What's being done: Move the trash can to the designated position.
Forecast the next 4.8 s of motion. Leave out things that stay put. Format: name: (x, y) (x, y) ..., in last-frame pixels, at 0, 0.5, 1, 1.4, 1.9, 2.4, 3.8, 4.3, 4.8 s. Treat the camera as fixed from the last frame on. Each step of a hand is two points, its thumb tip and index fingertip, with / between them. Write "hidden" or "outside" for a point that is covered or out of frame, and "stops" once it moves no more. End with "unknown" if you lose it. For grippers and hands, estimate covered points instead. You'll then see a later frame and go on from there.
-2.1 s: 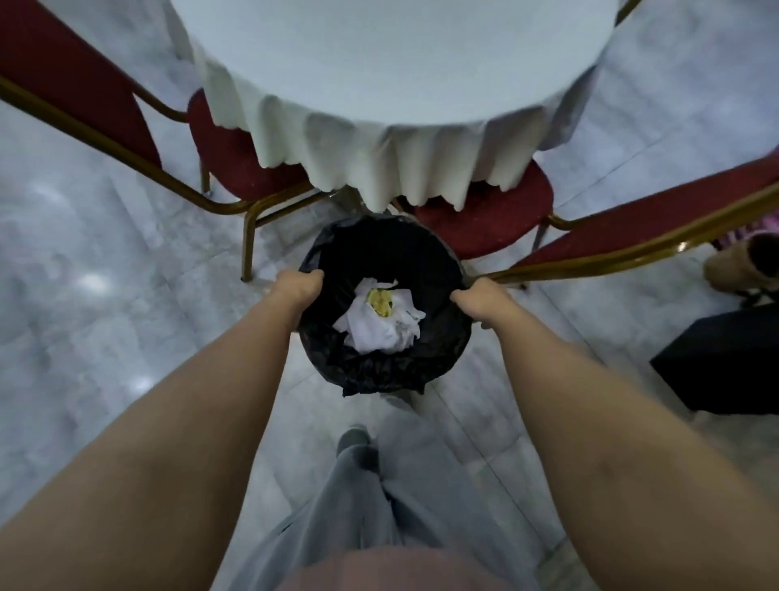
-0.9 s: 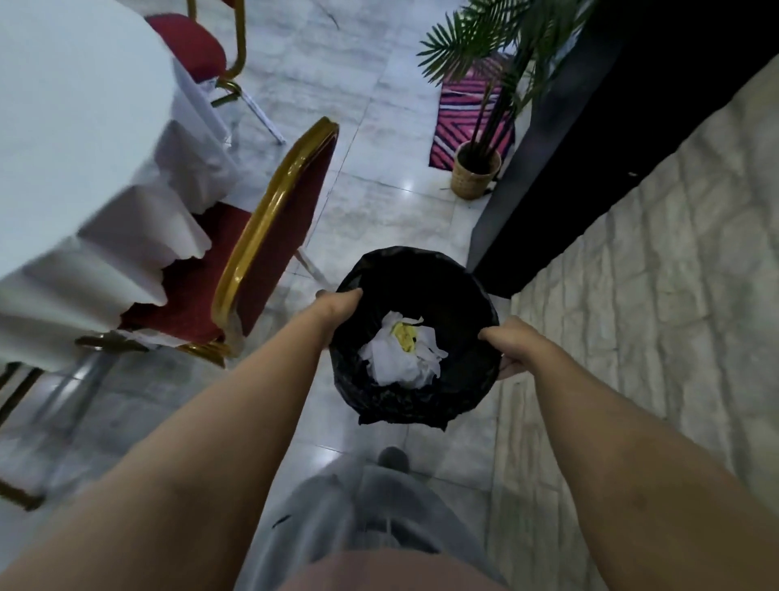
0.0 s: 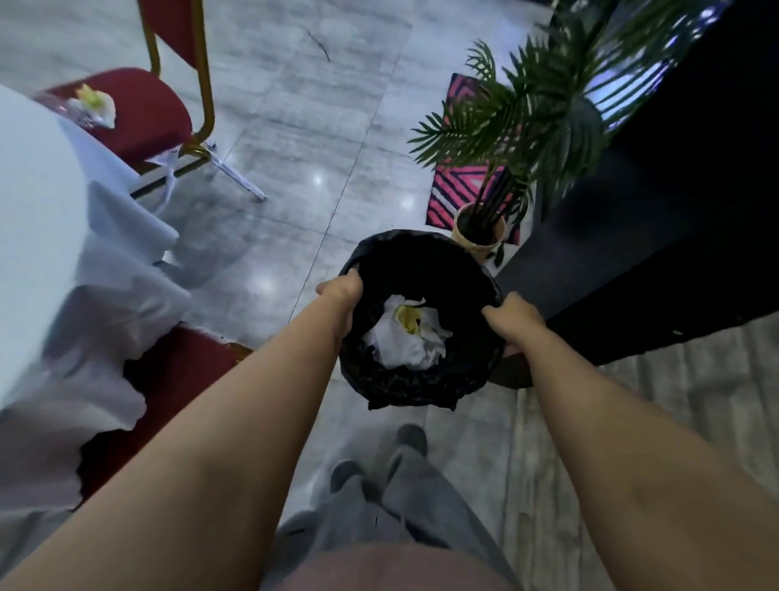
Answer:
trash can with black liner: (420, 319) (356, 206) (321, 114) (313, 33) outside outside outside outside outside
right hand: (483, 304)/(502, 301) (404, 184)/(417, 180) (365, 101)/(374, 111) (354, 38)/(363, 48) outside outside outside outside outside

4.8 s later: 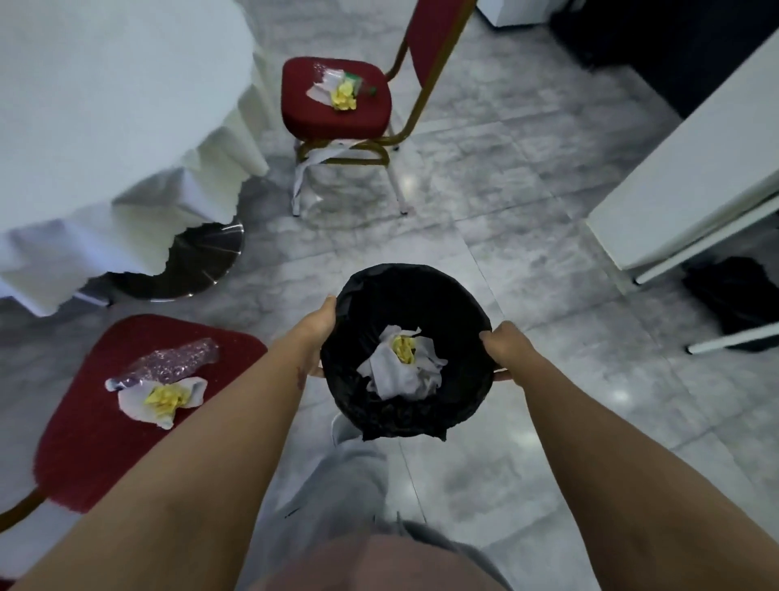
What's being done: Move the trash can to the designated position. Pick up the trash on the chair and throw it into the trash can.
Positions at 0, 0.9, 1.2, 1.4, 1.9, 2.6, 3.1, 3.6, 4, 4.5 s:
trash can with black liner: (408, 351) (345, 206) (342, 206) (338, 221) (327, 247) (325, 258) (321, 255) stops
left hand: (332, 284)/(350, 322) (272, 184)/(295, 218) (278, 202)/(298, 225) (281, 225)/(299, 246) (286, 257)/(296, 275) (290, 268)/(301, 284) (295, 269)/(300, 285) (273, 286)/(280, 299) (202, 346)/(199, 363) (140, 404)/(135, 436)
right hand: (478, 331)/(482, 336) (379, 172)/(385, 177) (367, 171)/(373, 171) (360, 186)/(364, 186) (347, 216)/(351, 214) (339, 233)/(345, 233) (336, 237)/(340, 233) (321, 255)/(321, 250) (238, 308)/(235, 294) (168, 361)/(166, 332)

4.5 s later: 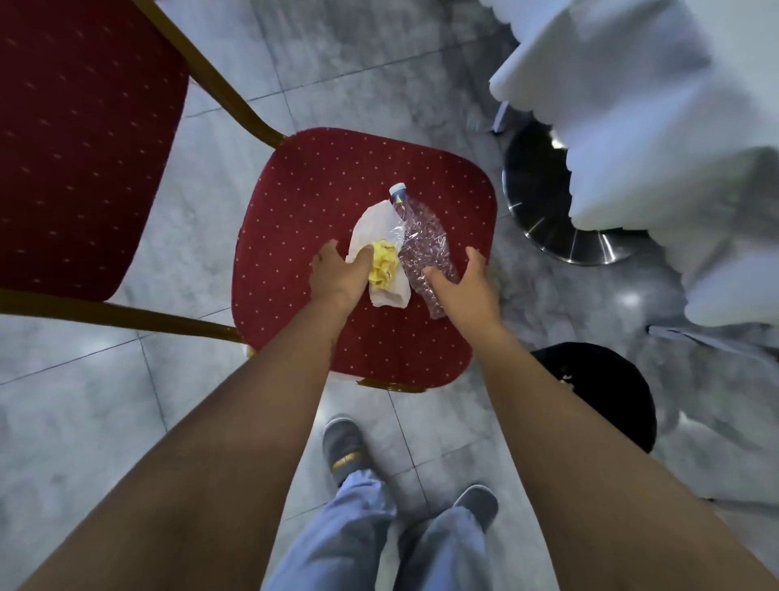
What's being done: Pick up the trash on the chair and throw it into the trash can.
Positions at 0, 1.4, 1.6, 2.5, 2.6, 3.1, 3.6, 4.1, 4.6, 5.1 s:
clear bottle with white and yellow paper: (404, 252) (523, 353) (564, 397) (583, 403) stops
left hand: (368, 244)/(331, 240) (555, 354)/(543, 364) (610, 403)/(592, 408) (635, 422)/(613, 418) (645, 426)/(621, 424) outside/(770, 427) outside outside outside outside
right hand: (429, 266)/(471, 247) (563, 380)/(574, 374) (616, 431)/(629, 437) (658, 466)/(661, 464) (666, 477)/(668, 474) outside outside outside outside outside

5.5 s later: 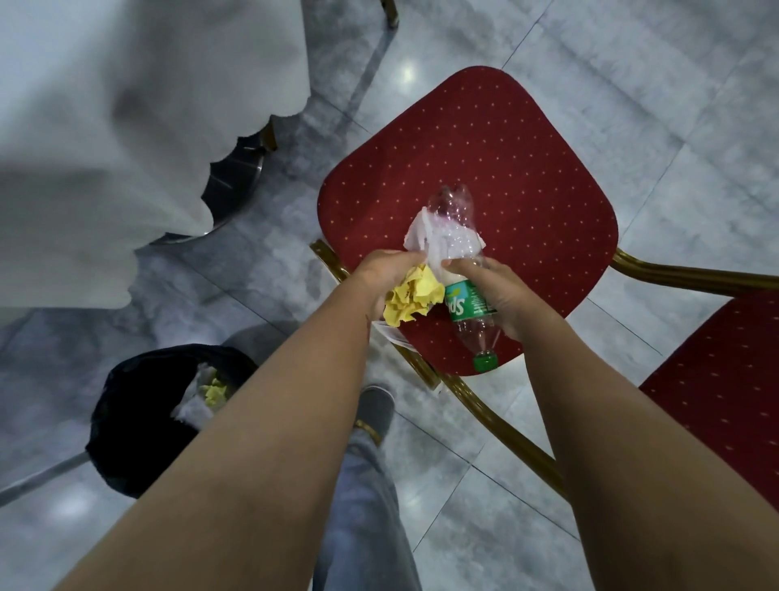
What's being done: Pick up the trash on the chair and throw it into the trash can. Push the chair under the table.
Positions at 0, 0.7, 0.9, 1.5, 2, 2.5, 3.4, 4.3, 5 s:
green-label bottle with white and yellow paper: (442, 274) (355, 307) (280, 355) (160, 458) (196, 424) stops
left hand: (428, 256)/(426, 267) (328, 295)/(333, 298) (232, 349)/(246, 350) (100, 466)/(121, 460) (111, 435)/(130, 434) (63, 507)/(62, 474) unknown
right hand: (440, 266)/(446, 267) (320, 310)/(338, 304) (205, 371)/(250, 351) (51, 504)/(120, 477) (155, 426)/(201, 399) (123, 496)/(158, 444) unknown

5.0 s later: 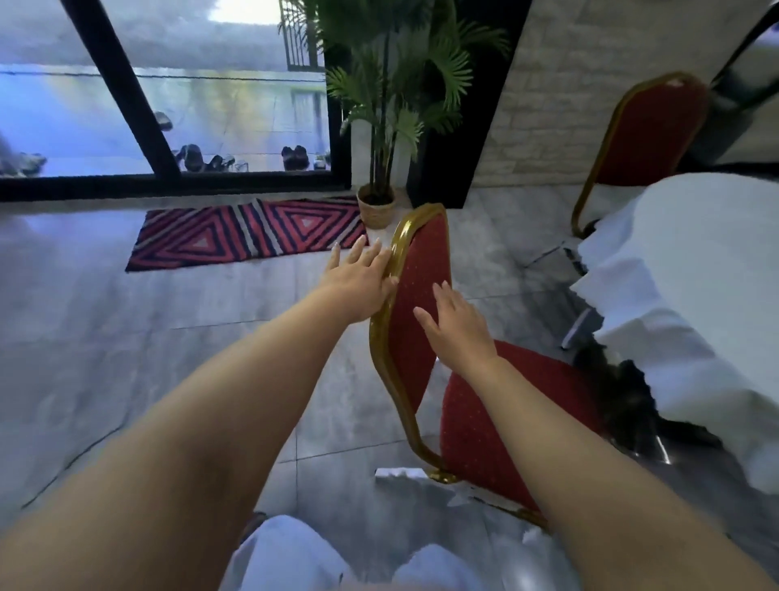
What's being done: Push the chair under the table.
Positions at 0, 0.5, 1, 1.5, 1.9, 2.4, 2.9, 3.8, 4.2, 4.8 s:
red chair with gold frame: (469, 390) (469, 390) (474, 372) (477, 366) (474, 371) (477, 373) (461, 392) (466, 411) (503, 408) (561, 390)
left hand: (394, 272)/(386, 241) (390, 233)/(402, 207) (424, 220)/(441, 217) (406, 218)/(446, 219) (407, 228)/(449, 213) (402, 229)/(440, 223) (361, 274)/(388, 262) (387, 302)/(428, 277) (458, 289)/(489, 270) (578, 263)/(596, 250)
right hand: (415, 304)/(435, 282) (373, 247)/(410, 251) (386, 236)/(403, 244) (390, 239)/(439, 251) (402, 248)/(443, 257) (398, 252)/(442, 263) (363, 299)/(424, 313) (393, 349)/(454, 365) (469, 335)/(527, 349) (595, 302)/(643, 317)

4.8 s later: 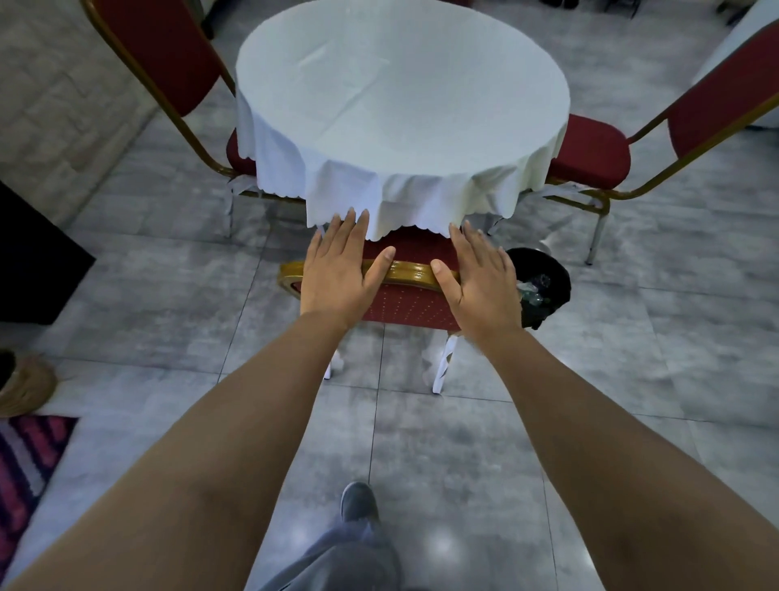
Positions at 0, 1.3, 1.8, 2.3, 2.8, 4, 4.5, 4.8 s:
red chair with gold frame: (399, 290) (367, 281) stops
red chair with gold frame: (627, 149) (627, 149) (627, 149) (627, 149) (627, 149) (627, 149) (628, 132) (626, 131)
left hand: (388, 243)/(361, 209) (479, 217)/(468, 180) (619, 250)/(597, 224) (755, 224)/(732, 207) outside outside outside outside
right hand: (439, 257)/(455, 222) (526, 264)/(544, 240) (690, 306)/(706, 294) outside outside outside outside outside

